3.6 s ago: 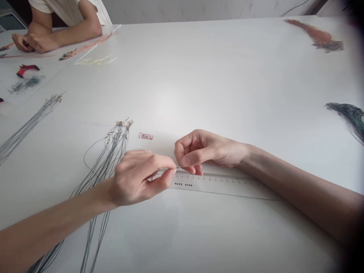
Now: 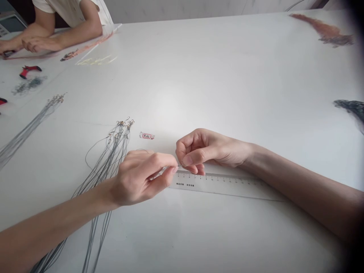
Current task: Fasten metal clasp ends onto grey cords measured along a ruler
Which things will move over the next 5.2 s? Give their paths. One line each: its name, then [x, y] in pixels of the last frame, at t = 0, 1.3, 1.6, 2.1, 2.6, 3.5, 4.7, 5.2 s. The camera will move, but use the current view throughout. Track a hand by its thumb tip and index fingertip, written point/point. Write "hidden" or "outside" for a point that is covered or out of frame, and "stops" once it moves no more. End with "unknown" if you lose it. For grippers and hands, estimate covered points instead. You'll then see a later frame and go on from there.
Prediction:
left hand: [173, 165]/[174, 174] [171, 163]/[174, 174] [172, 163]/[176, 175] [171, 163]/[176, 175] [172, 163]/[173, 172] [174, 163]/[174, 170] [173, 160]/[175, 166] [174, 159]/[176, 167]

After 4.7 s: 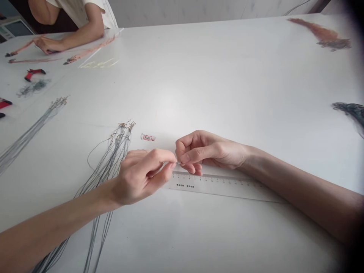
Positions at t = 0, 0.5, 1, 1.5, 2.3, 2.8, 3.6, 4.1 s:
right hand: [182, 162]/[192, 165] [183, 162]/[194, 165] [182, 162]/[186, 156] [180, 162]/[184, 160] [182, 164]/[188, 164] stops

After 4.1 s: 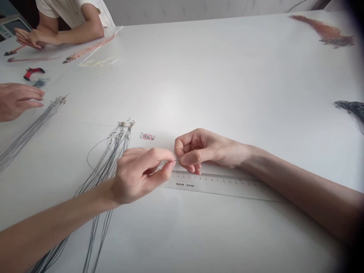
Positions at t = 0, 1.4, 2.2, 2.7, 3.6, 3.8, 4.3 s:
left hand: [172, 158]/[173, 166] [172, 159]/[172, 169] [172, 161]/[173, 172] stops

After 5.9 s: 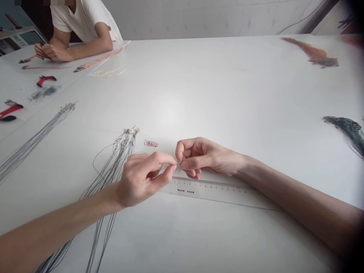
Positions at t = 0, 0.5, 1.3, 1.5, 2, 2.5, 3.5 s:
grey cord with metal clasp: [178, 164] [177, 164] [175, 164] [176, 164] [176, 163] [178, 156] [230, 81]
left hand: [173, 164]/[173, 170] [174, 164]/[174, 169] [172, 162]/[172, 171] [172, 162]/[172, 171] [173, 164]/[171, 170] [172, 162]/[173, 167] [153, 123]/[148, 128]
right hand: [182, 168]/[184, 165] [181, 166]/[183, 163] [177, 165]/[181, 166] [177, 164]/[180, 166] [179, 164]/[181, 164] [189, 142]/[200, 147] [353, 31]/outside

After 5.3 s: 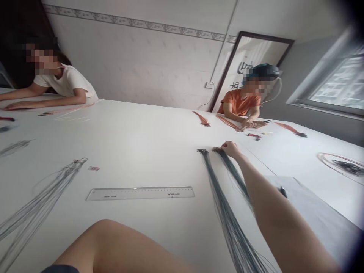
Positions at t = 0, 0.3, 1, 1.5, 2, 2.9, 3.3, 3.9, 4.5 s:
right hand: [219, 147]/[221, 147] [222, 148]/[224, 148] [101, 165]/[98, 167] [86, 170]/[83, 170] [88, 167]/[86, 167] [91, 162]/[91, 164] [93, 164]/[90, 166] [94, 164]/[91, 167] [90, 159]/[91, 163]

